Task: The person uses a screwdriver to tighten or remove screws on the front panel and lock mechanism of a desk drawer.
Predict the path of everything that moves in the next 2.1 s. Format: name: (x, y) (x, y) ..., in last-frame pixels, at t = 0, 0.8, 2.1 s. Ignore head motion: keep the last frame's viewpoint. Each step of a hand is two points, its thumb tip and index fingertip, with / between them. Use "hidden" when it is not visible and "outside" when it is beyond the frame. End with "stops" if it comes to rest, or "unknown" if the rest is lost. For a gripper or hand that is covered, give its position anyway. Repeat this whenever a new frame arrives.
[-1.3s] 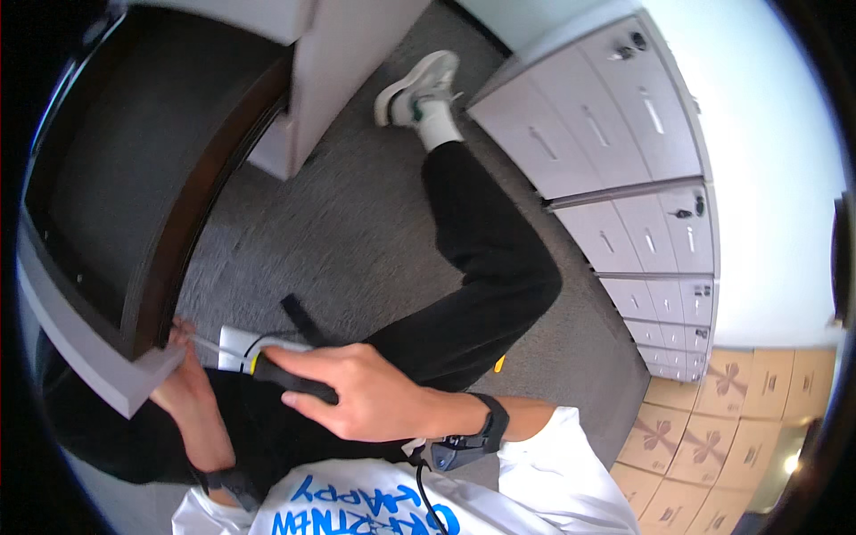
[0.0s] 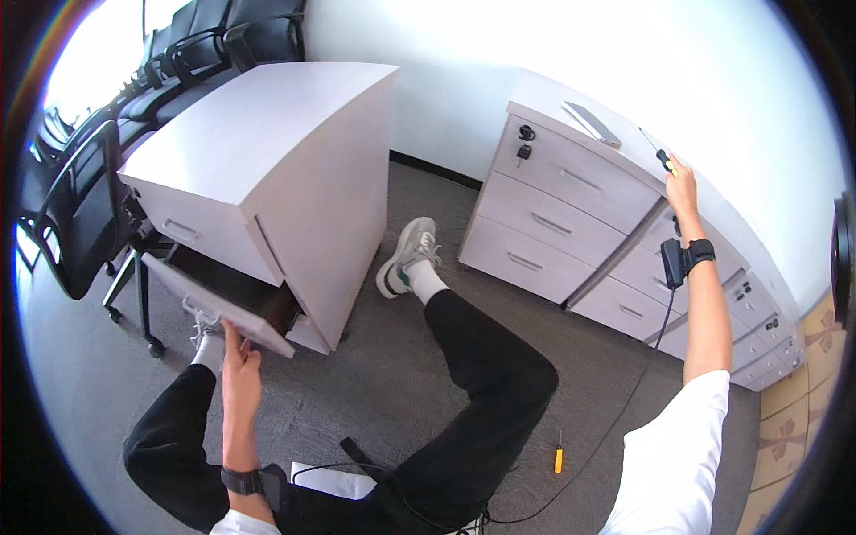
drawer with pale gray front: (221, 302) (235, 281) (235, 281)
left hand: (253, 356)/(229, 319) (224, 279)/(222, 284) (135, 198)/(126, 187)
right hand: (669, 172)/(671, 149) (577, 339)/(577, 314) (443, 343)/(446, 322)

